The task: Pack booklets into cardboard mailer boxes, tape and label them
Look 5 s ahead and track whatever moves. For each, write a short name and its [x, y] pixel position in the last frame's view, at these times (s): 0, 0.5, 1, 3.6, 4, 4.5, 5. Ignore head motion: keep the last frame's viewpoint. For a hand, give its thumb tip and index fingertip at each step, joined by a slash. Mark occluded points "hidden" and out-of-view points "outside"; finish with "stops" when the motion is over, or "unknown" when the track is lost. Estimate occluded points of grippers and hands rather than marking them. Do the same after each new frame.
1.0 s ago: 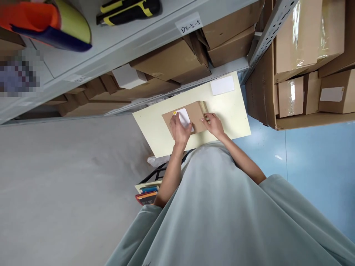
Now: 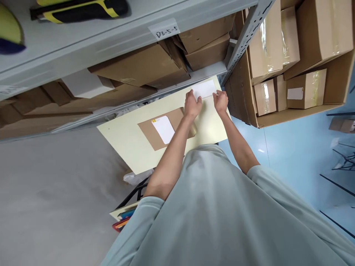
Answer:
white shipping label: [204, 89] [203, 89] [203, 89] hidden [150, 157] [128, 191] [51, 246]
right hand: [214, 90]/[214, 91] [216, 87]/[214, 91] [214, 86]/[214, 89] [191, 99]/[194, 87] [190, 98]/[194, 90] [136, 189]/[162, 175] [71, 240]/[123, 202]

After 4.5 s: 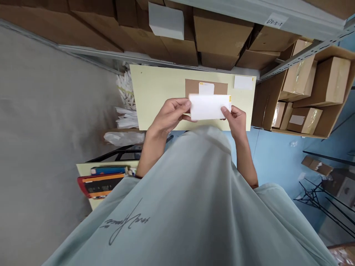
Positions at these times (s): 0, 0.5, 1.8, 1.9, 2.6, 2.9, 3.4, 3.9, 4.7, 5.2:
white shipping label: [210, 107] [183, 102] [107, 118] [104, 110] [150, 102] [161, 111] [182, 105] [200, 106] [210, 103] [207, 96]
left hand: [193, 101]/[193, 109] [154, 123]/[155, 121] [103, 122]/[110, 122] [104, 122]/[111, 122] unknown
right hand: [221, 106]/[221, 115] [197, 104]/[205, 112] [98, 115]/[113, 121] [107, 115]/[117, 121] [157, 110]/[159, 112] [167, 114]/[169, 117] [181, 118]/[180, 121] [204, 124]/[202, 125] [215, 104]/[217, 108] [212, 97]/[214, 101]

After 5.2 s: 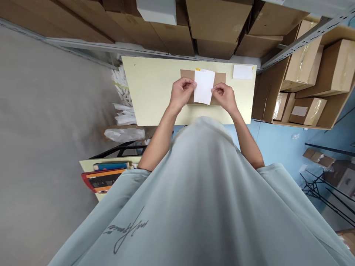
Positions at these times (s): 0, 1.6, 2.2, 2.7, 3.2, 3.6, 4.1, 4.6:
left hand: [199, 82]/[193, 85] [198, 89]/[195, 86] [200, 83]/[194, 85] [195, 72]/[193, 83] [198, 72]/[195, 82] [196, 102]/[195, 90] [177, 99]/[177, 96] [183, 107]/[178, 98]
right hand: [208, 87]/[211, 91] [209, 91]/[210, 91] [206, 80]/[212, 87] [210, 72]/[211, 85] [211, 74]/[211, 85] [210, 101]/[211, 92] [230, 104]/[229, 104] [220, 109]/[223, 100]

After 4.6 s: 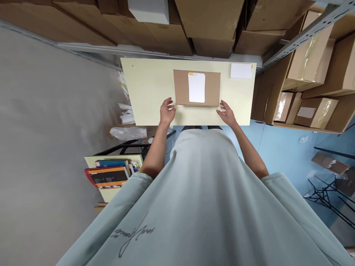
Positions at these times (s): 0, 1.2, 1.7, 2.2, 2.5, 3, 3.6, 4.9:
small taped cardboard box: [197, 88] [213, 120] [340, 129] [336, 116] [331, 115] [348, 116] [347, 140] hidden
white shipping label: [197, 87] [220, 108] [343, 117] hidden hidden hidden [332, 138] hidden
left hand: [177, 107]/[173, 98] [195, 117]/[190, 112] [326, 118]/[328, 109] [326, 103]/[328, 93] [316, 104]/[318, 100] [316, 113]/[318, 109] [248, 140]/[242, 129] [78, 217]/[80, 213]
right hand: [215, 110]/[219, 100] [228, 130]/[229, 126] [307, 141]/[304, 134] [317, 124]/[312, 123] [317, 119]/[310, 119] [318, 122]/[314, 120] [292, 130]/[285, 120] [78, 198]/[87, 192]

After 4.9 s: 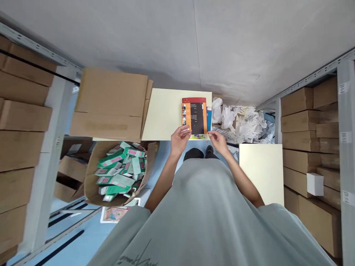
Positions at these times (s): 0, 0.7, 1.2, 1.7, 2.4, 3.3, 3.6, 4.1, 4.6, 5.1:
orange-black and red booklet stack: [194, 117] [194, 119] [192, 120] [193, 118] [164, 117] [168, 116] [168, 116] [168, 116] [168, 116] hidden
teal hardcover children's book: [209, 119] [209, 119] [209, 119] [209, 119] [209, 119] [208, 116] [219, 128] [255, 164] [286, 195] [299, 215]
left hand: [191, 134]/[188, 128] [184, 123]/[184, 123] [182, 123]/[181, 124] [183, 122]/[181, 120] [155, 120]/[155, 120] [189, 123]/[191, 117] [204, 129]/[204, 127] [257, 162]/[254, 160] [303, 211]/[292, 197] [329, 226]/[326, 224]
right hand: [208, 134]/[206, 134] [202, 124]/[202, 125] [200, 126]/[200, 127] [200, 121]/[202, 121] [174, 122]/[173, 121] [200, 124]/[206, 121] [217, 133]/[218, 131] [262, 182]/[259, 176] [299, 225]/[292, 212] [334, 257]/[328, 248]

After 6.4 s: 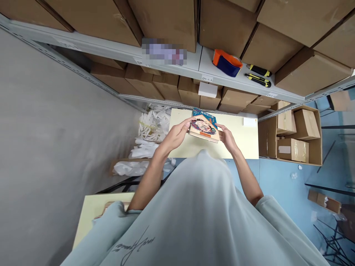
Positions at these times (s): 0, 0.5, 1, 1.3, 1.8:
teal hardcover children's book: [204, 126] [214, 120] [222, 129] [212, 125] [196, 129]
left hand: [191, 123]/[196, 120] [223, 137]/[224, 136] [222, 147]/[222, 123] [208, 136]/[208, 128] unknown
right hand: [219, 126]/[213, 125] [202, 130]/[199, 129] [217, 127]/[211, 127] [224, 126]/[221, 122] [181, 152]/[182, 135]

